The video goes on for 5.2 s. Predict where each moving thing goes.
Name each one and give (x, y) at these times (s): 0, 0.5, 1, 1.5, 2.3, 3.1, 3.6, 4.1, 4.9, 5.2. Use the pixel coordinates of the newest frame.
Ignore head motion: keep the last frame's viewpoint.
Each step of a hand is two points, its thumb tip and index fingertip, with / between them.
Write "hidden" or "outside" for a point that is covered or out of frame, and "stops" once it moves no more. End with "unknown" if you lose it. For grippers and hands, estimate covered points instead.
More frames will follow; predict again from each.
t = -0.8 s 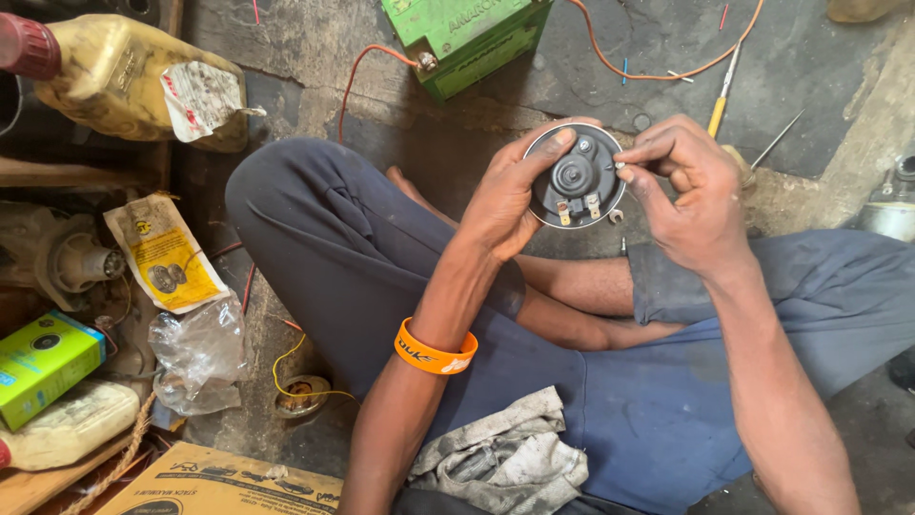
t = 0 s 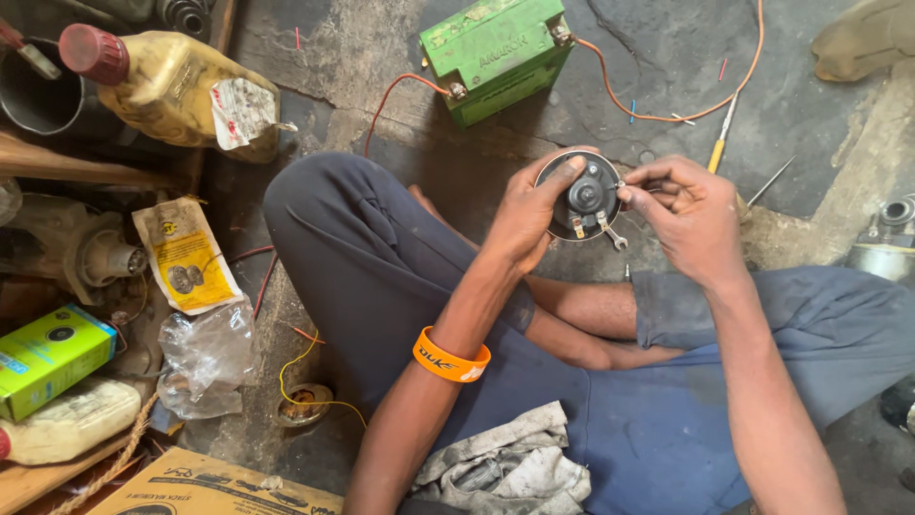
round black vehicle horn with silver rim: (579, 193) (573, 195) (529, 164) (572, 181) (572, 177) (593, 191) stops
left hand: (576, 165)/(594, 160) (566, 162)/(579, 157) (518, 138)/(531, 130) (564, 151)/(580, 155) (560, 148)/(585, 148) (591, 165)/(602, 153) (595, 168)/(607, 156) (597, 171)/(608, 162) (600, 172)/(612, 164) (603, 174)/(617, 164)
right hand: (627, 194)/(628, 178) (627, 191)/(619, 178) (594, 191)/(597, 173) (584, 187)/(594, 170) (639, 174)/(633, 162) (563, 231)/(559, 215) (563, 231)/(562, 214) (571, 234)/(564, 218) stops

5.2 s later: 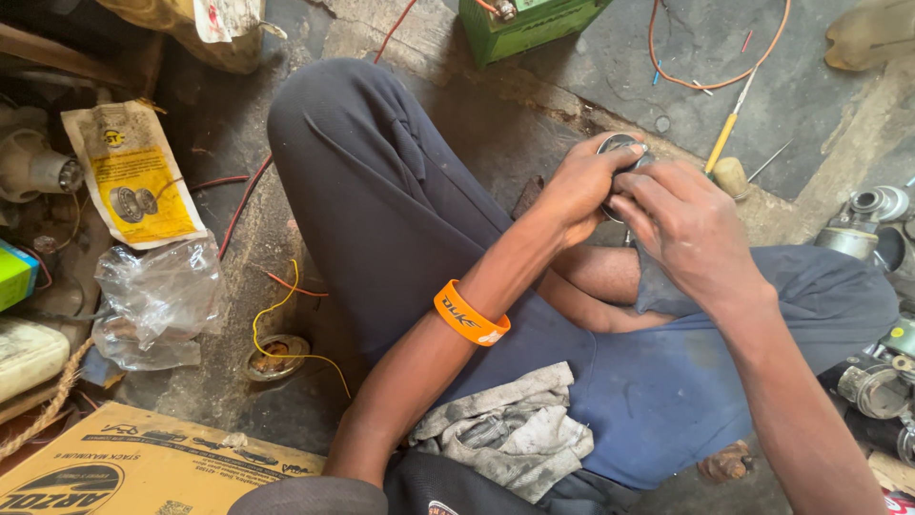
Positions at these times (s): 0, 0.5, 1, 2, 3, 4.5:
round black vehicle horn with silver rim: (623, 169) (624, 170) (628, 171) (632, 171) (632, 168) (642, 179)
left hand: (634, 149)/(647, 141) (640, 150)/(652, 143) (641, 150)/(655, 142) (644, 151)/(655, 146) (643, 154)/(655, 152) (648, 162)/(665, 149)
right hand: (617, 208)/(620, 186) (617, 211)/(622, 188) (622, 213)/(623, 192) (619, 208)/(627, 193) (622, 213)/(625, 196) (654, 225)/(657, 202)

